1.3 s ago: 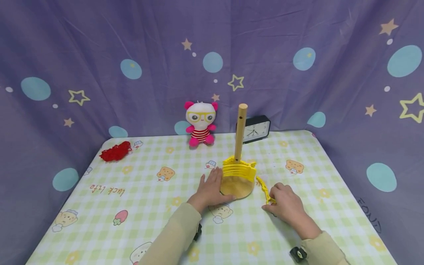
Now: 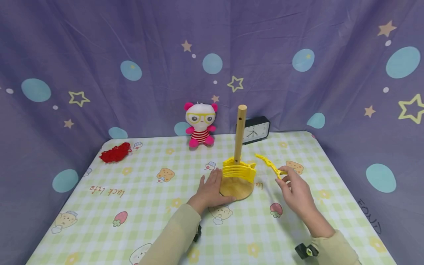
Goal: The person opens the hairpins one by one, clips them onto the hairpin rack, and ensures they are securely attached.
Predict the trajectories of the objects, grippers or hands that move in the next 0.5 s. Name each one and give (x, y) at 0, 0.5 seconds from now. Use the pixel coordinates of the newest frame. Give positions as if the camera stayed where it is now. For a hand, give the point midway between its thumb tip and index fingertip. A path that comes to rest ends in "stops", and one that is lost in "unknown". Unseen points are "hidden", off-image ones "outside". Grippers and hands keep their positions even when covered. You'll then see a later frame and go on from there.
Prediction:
yellow hair clip: (270, 166) (258, 160)
right hand: (273, 174) (265, 167)

